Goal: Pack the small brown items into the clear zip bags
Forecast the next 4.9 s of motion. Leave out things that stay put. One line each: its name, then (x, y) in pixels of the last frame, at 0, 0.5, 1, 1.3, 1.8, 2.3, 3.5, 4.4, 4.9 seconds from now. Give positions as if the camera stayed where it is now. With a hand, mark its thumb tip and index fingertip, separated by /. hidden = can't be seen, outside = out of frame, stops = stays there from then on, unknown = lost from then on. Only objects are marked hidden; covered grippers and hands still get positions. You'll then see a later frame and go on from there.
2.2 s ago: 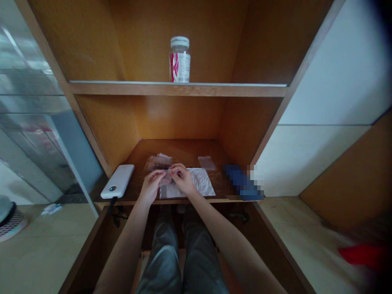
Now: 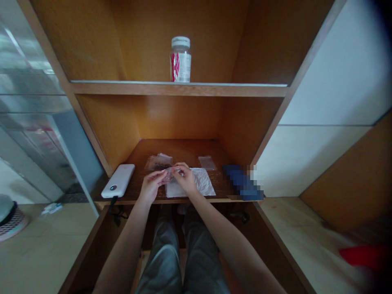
small clear zip bag: (172, 180) (170, 177) (170, 169) (170, 162) (174, 160) (205, 156) (204, 160) (208, 161) (208, 161)
left hand: (167, 174)/(166, 173) (164, 173)/(165, 170) (163, 172)/(166, 168) (166, 173)/(168, 169) (163, 172)/(165, 169) (164, 172)/(166, 171) (165, 172)/(166, 171) (168, 169)/(173, 165) (164, 163)/(167, 164)
right hand: (174, 171)/(172, 171) (177, 168)/(174, 169) (180, 165)/(175, 166) (180, 165)/(179, 162) (181, 163)/(179, 161) (209, 157)/(208, 155) (201, 165)/(204, 158) (204, 163)/(205, 157) (206, 164)/(205, 157)

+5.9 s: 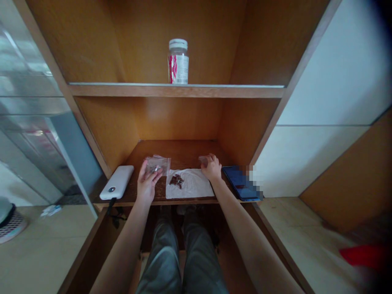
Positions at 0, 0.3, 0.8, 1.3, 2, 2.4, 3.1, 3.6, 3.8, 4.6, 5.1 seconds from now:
larger clear zip bag: (158, 167) (163, 168) (164, 168) (171, 173) (169, 171) (165, 172) stops
left hand: (157, 172)/(149, 161) (161, 174)/(161, 168) (161, 174)/(159, 171) (166, 177)/(166, 173) (167, 178)/(169, 177) (168, 177)/(169, 175) (168, 177)/(169, 176) (168, 178)/(168, 179) (168, 178)/(168, 178) (168, 178)/(167, 177) (162, 173)/(159, 172)
right hand: (204, 163)/(204, 157) (197, 161)/(194, 157) (180, 170)/(177, 171) (180, 169)/(178, 171) (180, 168)/(178, 170) (172, 176)/(169, 174) (171, 178)/(167, 175) (172, 177)/(169, 178) (172, 177)/(169, 179) (176, 175)/(171, 176) (176, 172)/(171, 168)

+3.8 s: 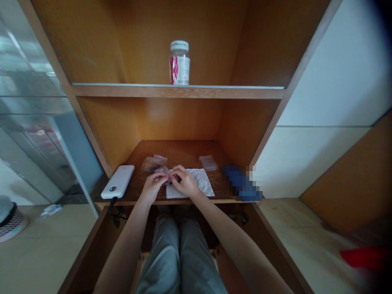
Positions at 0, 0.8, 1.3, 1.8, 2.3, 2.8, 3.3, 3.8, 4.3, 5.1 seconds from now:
larger clear zip bag: (165, 173) (165, 173) (166, 172) (167, 172) (166, 171) (162, 170) (161, 172) (159, 171) (162, 172) (173, 169)
left hand: (169, 177)/(169, 178) (169, 178)/(168, 176) (163, 173)/(160, 171) (157, 171)/(156, 170) (158, 172)/(157, 170) (166, 179)/(167, 170) (163, 177)/(161, 163) (160, 172)/(161, 166) (164, 176)/(162, 168) (177, 175)/(175, 166)
right hand: (173, 177)/(170, 179) (177, 175)/(172, 176) (176, 172)/(172, 168) (174, 172)/(172, 169) (171, 175)/(165, 172) (165, 167)/(166, 172) (166, 172)/(168, 177) (177, 160)/(175, 165) (188, 159)/(179, 160) (187, 160)/(176, 162)

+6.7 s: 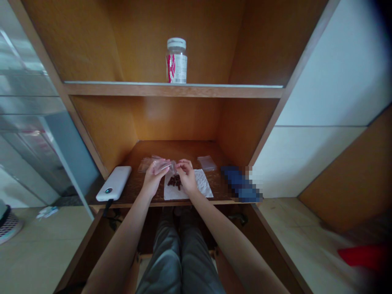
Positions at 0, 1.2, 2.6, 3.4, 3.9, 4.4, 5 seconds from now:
larger clear zip bag: (166, 167) (172, 165) (170, 170) (170, 182) stops
left hand: (169, 169)/(165, 161) (163, 172)/(163, 170) (160, 172)/(159, 171) (167, 176)/(167, 175) stops
right hand: (178, 167)/(176, 168) (186, 164)/(184, 165) (179, 167)/(178, 169) (171, 174)/(170, 175) (173, 171)/(171, 173) stops

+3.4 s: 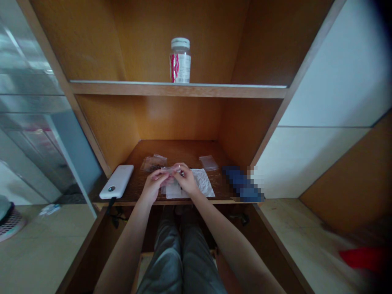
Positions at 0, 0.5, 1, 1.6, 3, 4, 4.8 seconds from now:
left hand: (169, 175)/(169, 174) (168, 174)/(168, 172) (166, 172)/(167, 171) (168, 174)/(167, 172) (170, 175)/(168, 174) (166, 172)/(165, 170) (162, 170)/(164, 168)

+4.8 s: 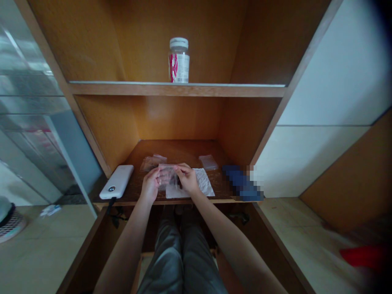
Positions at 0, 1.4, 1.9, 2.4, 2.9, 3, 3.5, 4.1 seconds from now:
larger clear zip bag: (169, 178) (186, 160) (191, 159) (209, 158) (207, 160) stops
left hand: (162, 170)/(164, 168) (171, 174)/(170, 183) stops
right hand: (177, 168)/(173, 170) (191, 165)/(190, 158) (197, 160)/(197, 155) (207, 157)/(208, 155) (208, 161)/(206, 159) (208, 161)/(206, 158) (201, 159)/(206, 154) (201, 163)/(205, 155)

